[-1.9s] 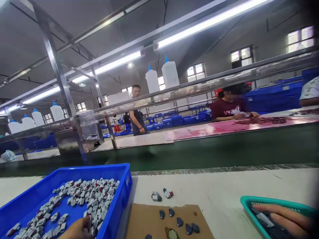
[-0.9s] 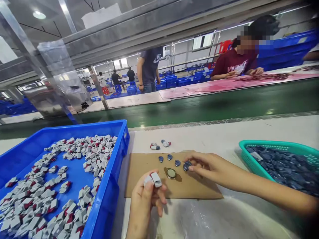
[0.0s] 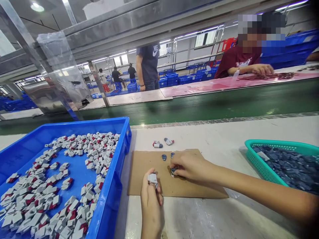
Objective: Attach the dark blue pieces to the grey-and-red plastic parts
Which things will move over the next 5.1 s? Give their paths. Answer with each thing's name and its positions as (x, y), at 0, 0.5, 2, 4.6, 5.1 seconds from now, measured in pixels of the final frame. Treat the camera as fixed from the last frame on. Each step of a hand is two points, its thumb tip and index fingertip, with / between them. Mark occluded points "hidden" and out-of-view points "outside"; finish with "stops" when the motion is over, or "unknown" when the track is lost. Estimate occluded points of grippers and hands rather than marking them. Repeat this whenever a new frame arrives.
dark blue pieces: (173, 171) (175, 170) (155, 173) hidden hidden
left hand: (153, 178)/(153, 170) (161, 177)/(153, 170) (154, 179)/(154, 175) unknown
right hand: (179, 170)/(176, 172) (179, 169)/(176, 170) (158, 181)/(152, 166) unknown

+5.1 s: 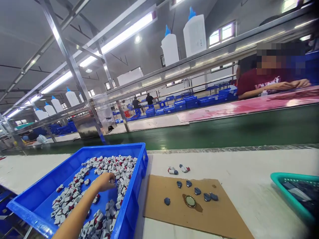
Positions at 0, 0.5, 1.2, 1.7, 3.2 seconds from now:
grey-and-red plastic parts: (112, 181) (146, 204) (168, 207) (173, 206) (168, 203)
dark blue pieces: hidden (222, 191) (187, 198) (187, 200) (174, 200)
left hand: (120, 175)/(118, 177) (136, 191)/(148, 198) (166, 202)/(171, 206) (179, 208)/(178, 208) (175, 205)/(175, 205)

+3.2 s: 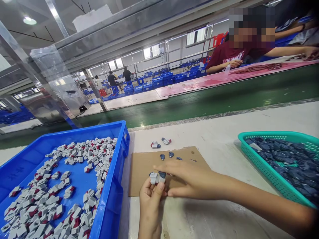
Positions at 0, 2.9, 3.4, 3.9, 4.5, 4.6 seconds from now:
grey-and-red plastic parts: hidden hidden (79, 175) (137, 187) (150, 173) (149, 173)
dark blue pieces: hidden hidden hidden (224, 185) (183, 169) (181, 168)
left hand: (163, 180)/(162, 179) (76, 209)/(77, 195) (81, 179)/(82, 171) (140, 189)/(134, 170) (151, 175)/(147, 167) (151, 177)/(147, 168)

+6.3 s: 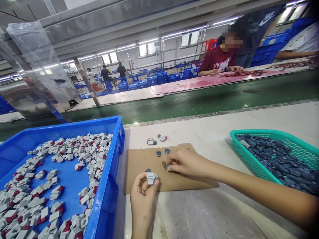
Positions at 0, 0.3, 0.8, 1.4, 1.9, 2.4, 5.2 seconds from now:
grey-and-red plastic parts: (152, 177) (152, 178) (150, 179) (147, 178) (140, 177) (142, 177) hidden
dark blue pieces: (168, 165) (164, 166) (158, 173) (152, 172) (146, 173) (147, 172) hidden
left hand: (158, 178)/(151, 174) (160, 179)/(154, 175) (159, 180)/(152, 177) (154, 179)/(151, 176) (146, 177)/(144, 171) (146, 178)/(148, 174) (160, 174)/(156, 156)
right hand: (169, 166)/(172, 168) (162, 164)/(162, 165) (157, 173)/(158, 173) (157, 190)/(150, 169) (148, 179)/(144, 166) (144, 179)/(139, 163) (229, 161)/(214, 156)

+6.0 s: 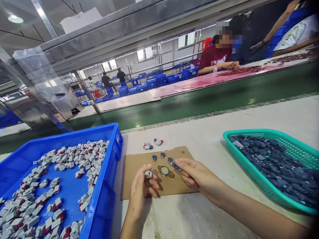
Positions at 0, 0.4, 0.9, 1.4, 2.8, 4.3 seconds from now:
grey-and-red plastic parts: (148, 173) (148, 170) (145, 170) (141, 170) (143, 173) (145, 175)
dark blue pieces: (176, 167) (164, 167) (162, 168) (158, 164) (147, 168) (149, 170)
left hand: (144, 170)/(150, 166) (151, 171)/(142, 160) (149, 172)/(145, 166) (145, 171)/(140, 165) (148, 174)/(144, 174) (148, 175)/(147, 174)
right hand: (174, 158)/(174, 166) (164, 169)/(164, 168) (163, 170)/(168, 170) (156, 165)/(158, 164) (149, 174)/(146, 164) (143, 175)/(145, 167)

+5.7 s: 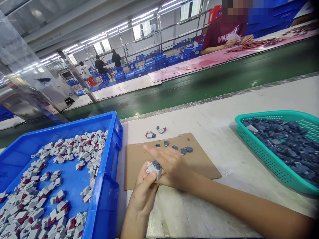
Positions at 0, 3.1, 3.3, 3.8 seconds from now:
grey-and-red plastic parts: hidden (137, 195) (144, 161) (143, 159)
dark blue pieces: hidden hidden (193, 159) (178, 155)
left hand: (156, 169)/(157, 164) (116, 179)/(150, 200) (137, 155)/(149, 153) (139, 152)/(146, 158)

